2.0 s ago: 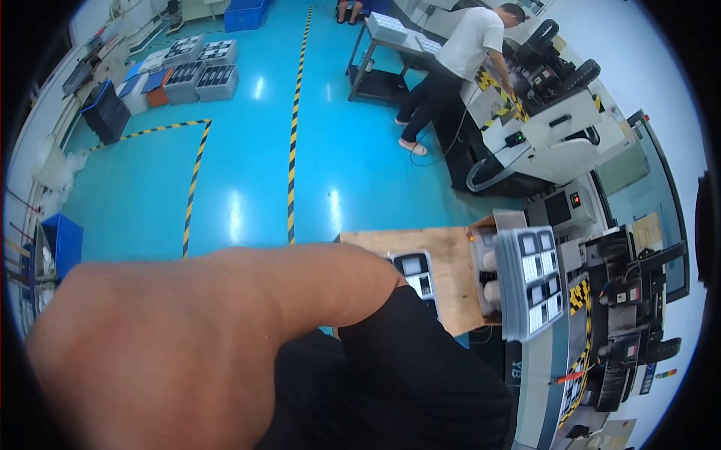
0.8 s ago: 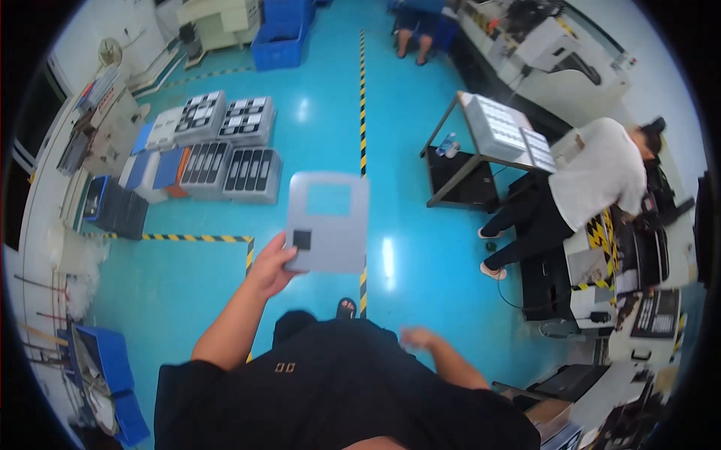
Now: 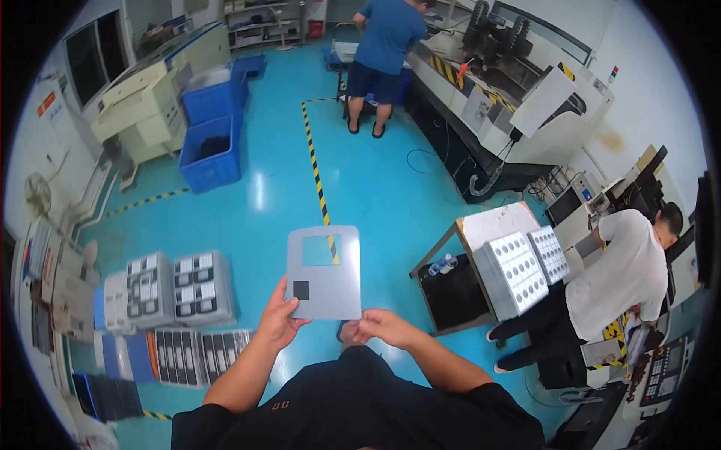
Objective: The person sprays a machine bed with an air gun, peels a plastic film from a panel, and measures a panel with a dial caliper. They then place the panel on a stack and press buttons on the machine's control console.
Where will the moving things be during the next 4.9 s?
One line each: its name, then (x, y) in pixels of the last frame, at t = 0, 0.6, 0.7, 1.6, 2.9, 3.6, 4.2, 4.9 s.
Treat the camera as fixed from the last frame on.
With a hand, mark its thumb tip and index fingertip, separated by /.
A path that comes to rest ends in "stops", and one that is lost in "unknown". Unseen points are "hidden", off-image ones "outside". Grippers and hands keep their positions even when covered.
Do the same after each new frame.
keypad panel with window and grey back: (323, 273) (330, 129) (331, 115) (330, 53) (326, 38) (338, 37) (340, 34) (334, 36)
dial caliper: hidden hidden hidden hidden (389, 60) (353, 43) (351, 40) (341, 36)
left hand: (301, 299)/(295, 273) (315, 125)/(308, 119) (316, 111)/(310, 106) (319, 55)/(316, 56) (322, 34)/(324, 37) (335, 34)/(338, 38) (337, 32)/(340, 35) (331, 32)/(332, 34)
right hand: (364, 310)/(353, 314) (346, 128)/(343, 128) (344, 116)/(341, 117) (337, 52)/(335, 53) (396, 63)/(398, 64) (351, 42)/(354, 44) (350, 40)/(353, 39) (340, 36)/(344, 36)

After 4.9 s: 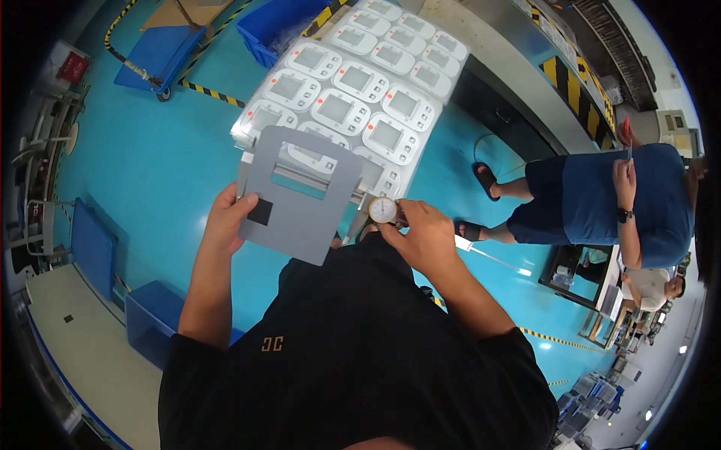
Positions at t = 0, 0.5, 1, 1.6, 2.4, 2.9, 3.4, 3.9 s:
keypad panel with window and grey back: (297, 197) (283, 207) (295, 197) (298, 193) (304, 191) (311, 188) (322, 177) (256, 188)
dial caliper: (381, 209) (360, 213) (368, 199) (370, 197) (374, 197) (381, 196) (399, 182) (420, 173)
left hand: (254, 195)/(263, 184) (250, 202)/(243, 169) (257, 194)/(250, 158) (260, 190)/(249, 155) (264, 194)/(263, 185) (270, 191)/(271, 181) (290, 217)/(296, 188) (217, 192)/(223, 169)
right hand: (389, 224)/(402, 207) (367, 228)/(380, 213) (375, 217)/(389, 196) (374, 213)/(387, 193) (380, 211)/(392, 198) (385, 210)/(398, 195) (400, 199)/(414, 183) (419, 187)/(433, 183)

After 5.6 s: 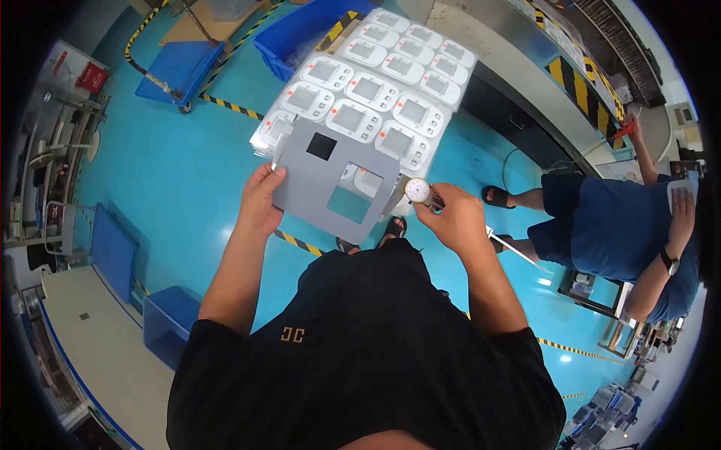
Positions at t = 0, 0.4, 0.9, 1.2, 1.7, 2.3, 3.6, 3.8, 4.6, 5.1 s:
keypad panel with window and grey back: (335, 180) (334, 181) (334, 181) (332, 179) (330, 179) (332, 177) (361, 80) (339, 115) (445, 228) (569, 337)
dial caliper: (417, 190) (415, 189) (414, 189) (411, 185) (410, 183) (412, 184) (501, 110) (568, 107) (591, 124) hidden
left hand: (284, 168)/(284, 167) (281, 170)/(282, 168) (282, 174)/(284, 169) (280, 173)/(281, 168) (281, 172)/(284, 166) (282, 171)/(285, 165) (357, 115)/(357, 105) (334, 148)/(338, 135) (419, 258)/(421, 230) (555, 334)/(556, 329)
right hand: (423, 205)/(434, 191) (420, 206)/(432, 190) (420, 204)/(431, 193) (417, 201)/(428, 190) (415, 198)/(427, 185) (417, 197)/(430, 186) (493, 124)/(495, 120) (553, 114)/(553, 111) (580, 168)/(592, 156) (574, 365)/(569, 357)

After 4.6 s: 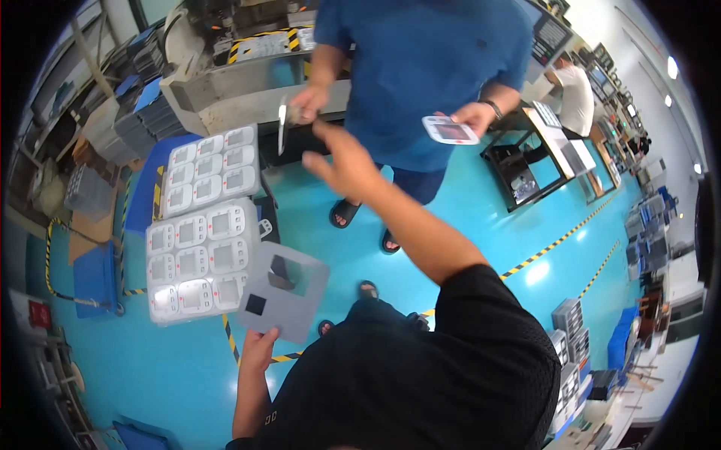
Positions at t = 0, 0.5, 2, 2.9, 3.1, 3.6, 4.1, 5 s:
keypad panel with window and grey back: (283, 292) (509, 258) (624, 208) (643, 218) (641, 216) (642, 220) (642, 206) (629, 174)
left hand: (276, 329)/(269, 307) (487, 273)/(487, 266) (624, 214)/(622, 218) (642, 216)/(641, 218) (640, 214)/(639, 216) (633, 210)/(632, 209) (634, 206)/(633, 207) (631, 179)/(630, 180)
right hand: (315, 157)/(325, 131) (544, 269)/(531, 269) (623, 215)/(624, 215) (645, 226)/(644, 226) (644, 222)/(643, 222) (644, 225)/(643, 225) (645, 210)/(644, 210) (630, 172)/(629, 172)

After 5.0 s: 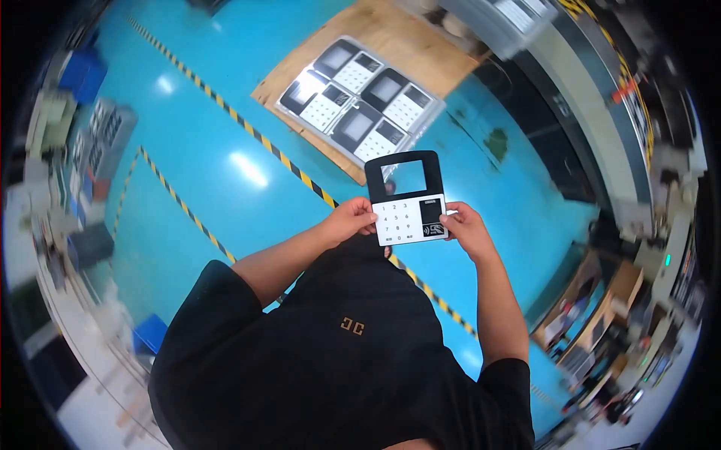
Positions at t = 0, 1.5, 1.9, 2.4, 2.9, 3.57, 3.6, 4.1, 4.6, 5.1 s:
keypad panel with window and grey back: (407, 198) (347, 130) (338, 124) (328, 117) (331, 117) hidden hidden hidden hidden hidden
orange air gun: (625, 90) (625, 90) (625, 90) (625, 90) (625, 90) (625, 90) (625, 90) (625, 90) (625, 90) (611, 62)
left hand: (375, 214)/(373, 215) (315, 138)/(318, 145) (311, 134)/(312, 143) (346, 120)/(334, 101) (352, 134)/(333, 100) (466, 129)/(457, 130) (469, 121)/(461, 123) (480, 95)/(473, 93) (563, 76)/(562, 76) (590, 50)/(589, 45)
right hand: (442, 216)/(440, 212) (374, 121)/(373, 122) (367, 114)/(369, 111) (357, 144)/(344, 118) (489, 183)/(494, 181) (543, 226)/(536, 233) (547, 226)/(540, 232) (540, 236)/(534, 240) (635, 213)/(633, 219) unknown

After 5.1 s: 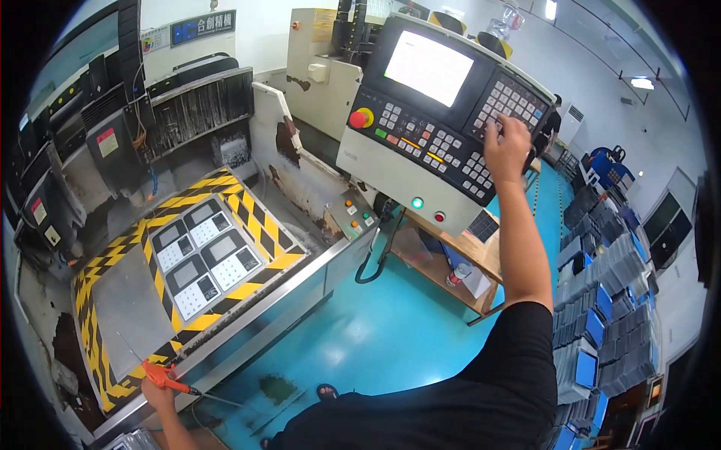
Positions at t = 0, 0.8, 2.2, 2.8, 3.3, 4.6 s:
right hand: (493, 124)/(500, 116) (523, 93)/(564, 101) (471, 126)/(500, 107) (384, 114)/(395, 91) (441, 129)/(459, 106) (492, 133)/(545, 139)

